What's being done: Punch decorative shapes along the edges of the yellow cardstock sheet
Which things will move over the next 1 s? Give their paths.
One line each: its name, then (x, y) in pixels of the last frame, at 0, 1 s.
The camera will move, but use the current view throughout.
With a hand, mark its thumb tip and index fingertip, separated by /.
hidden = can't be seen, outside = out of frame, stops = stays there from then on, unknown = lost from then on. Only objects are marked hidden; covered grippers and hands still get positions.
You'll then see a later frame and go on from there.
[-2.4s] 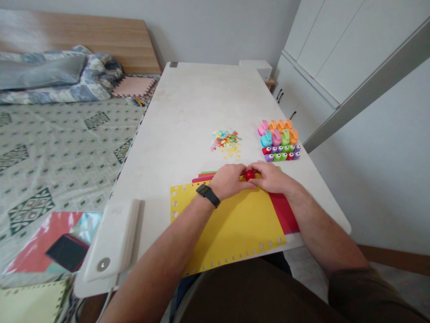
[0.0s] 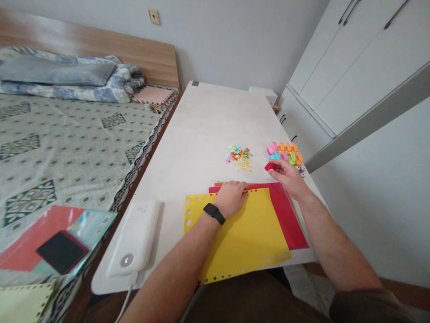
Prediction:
small red craft punch: (271, 167) (312, 178)
right hand: (268, 171)/(269, 163) (310, 181)/(312, 176)

